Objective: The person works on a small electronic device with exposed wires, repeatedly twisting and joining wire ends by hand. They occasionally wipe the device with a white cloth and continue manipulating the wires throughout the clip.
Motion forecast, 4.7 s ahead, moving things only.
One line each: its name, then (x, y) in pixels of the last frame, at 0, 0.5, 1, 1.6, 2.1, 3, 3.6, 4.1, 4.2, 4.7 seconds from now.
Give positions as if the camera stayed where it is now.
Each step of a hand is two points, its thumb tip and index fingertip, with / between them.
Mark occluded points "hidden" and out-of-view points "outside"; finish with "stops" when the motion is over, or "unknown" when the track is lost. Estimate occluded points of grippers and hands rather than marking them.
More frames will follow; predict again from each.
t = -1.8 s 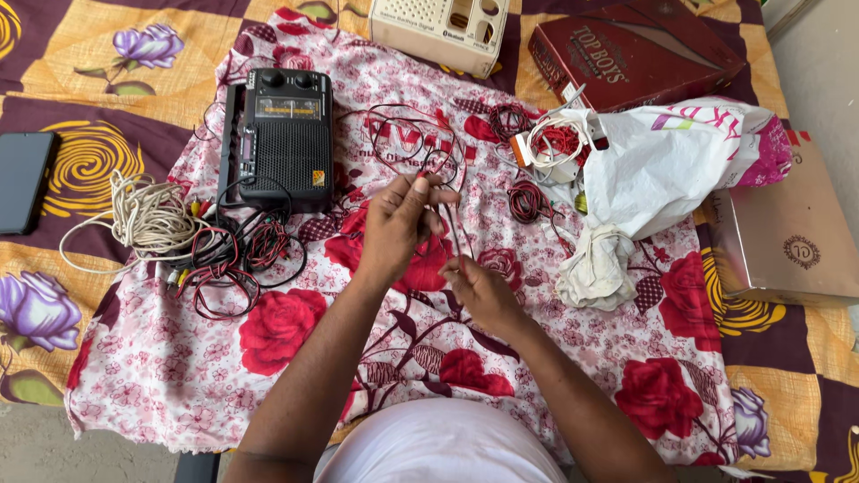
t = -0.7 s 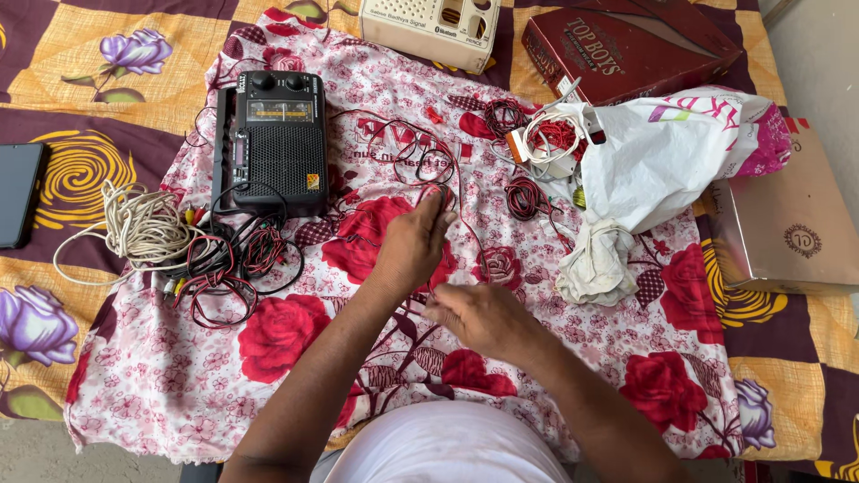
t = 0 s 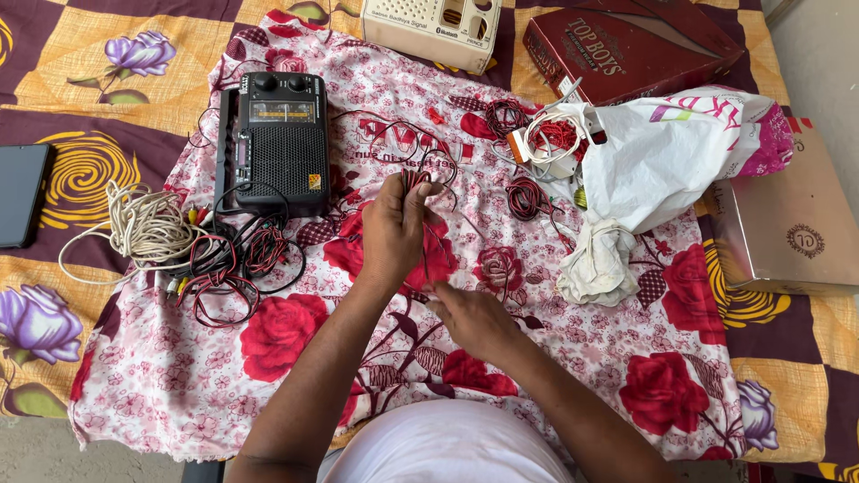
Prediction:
red and black wire: (415, 190) (464, 230) (419, 191) (459, 222) (415, 193) (452, 225) (453, 230) (370, 176) (367, 179) (435, 222)
left hand: (427, 187)/(427, 197) (458, 214)/(472, 238) (431, 189)/(420, 195) (456, 206)/(467, 235) (415, 180)/(422, 191) (456, 217)/(456, 233) (458, 227)/(466, 228) (370, 170)/(375, 178) (366, 172)/(372, 178) (441, 214)/(437, 223)
right hand: (429, 307)/(436, 294) (474, 214)/(480, 213) (431, 297)/(440, 285) (469, 212)/(478, 210) (445, 263)/(438, 261) (469, 214)/(473, 209) (471, 217)/(474, 212) (467, 253)/(461, 258) (459, 274)/(459, 274) (451, 250)/(456, 250)

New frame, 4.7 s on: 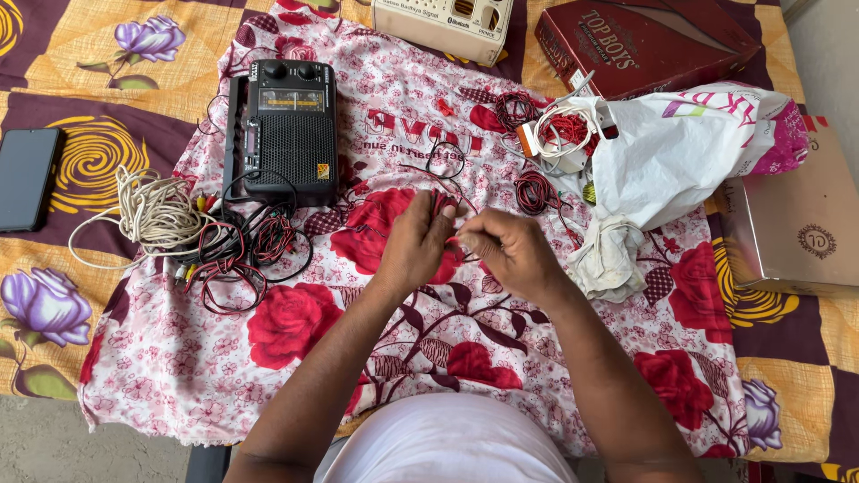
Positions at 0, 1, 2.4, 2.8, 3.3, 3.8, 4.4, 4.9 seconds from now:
red and black wire: (443, 215) (454, 210) (460, 226) (461, 242) (465, 247) (419, 218) (455, 215) (444, 202)
left hand: (450, 206)/(445, 216) (453, 198)/(453, 213) (480, 244)/(472, 237) (473, 243)/(474, 246) (470, 232)/(489, 239) (414, 189)/(430, 193) (464, 207)/(462, 219) (436, 166)/(462, 176)
right hand: (459, 243)/(464, 243) (455, 256)/(450, 245) (485, 248)/(475, 200) (477, 247)/(468, 236) (482, 238)/(469, 234) (480, 257)/(473, 246) (485, 252)/(480, 245) (455, 264)/(452, 265)

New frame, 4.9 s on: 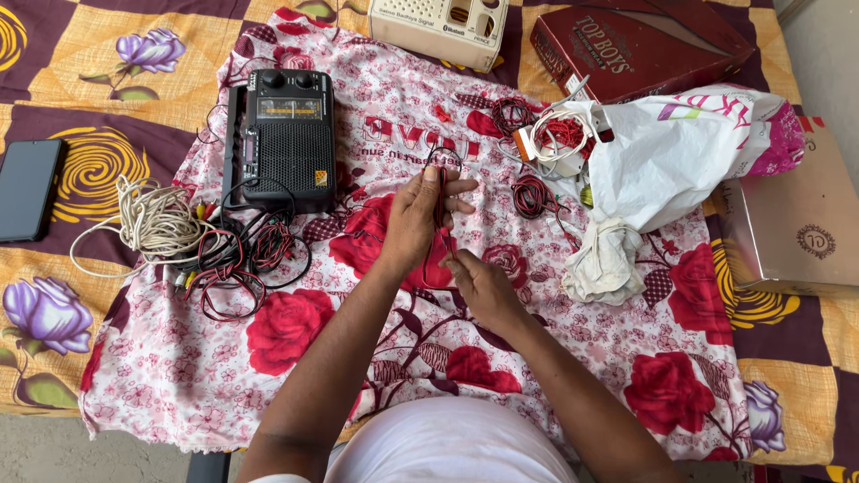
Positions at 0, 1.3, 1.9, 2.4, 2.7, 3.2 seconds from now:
red and black wire: (440, 204) (467, 199) (491, 236) (489, 237) (484, 232) (496, 236)
left hand: (431, 169)/(457, 179) (452, 163)/(465, 187) (480, 193)/(483, 226) (478, 198)/(481, 228) (477, 197)/(478, 225) (497, 202)/(488, 217)
right hand: (452, 266)/(449, 267) (495, 250)/(492, 236) (507, 216)/(501, 210) (515, 212)/(509, 207) (494, 237)/(496, 207) (506, 243)/(507, 206)

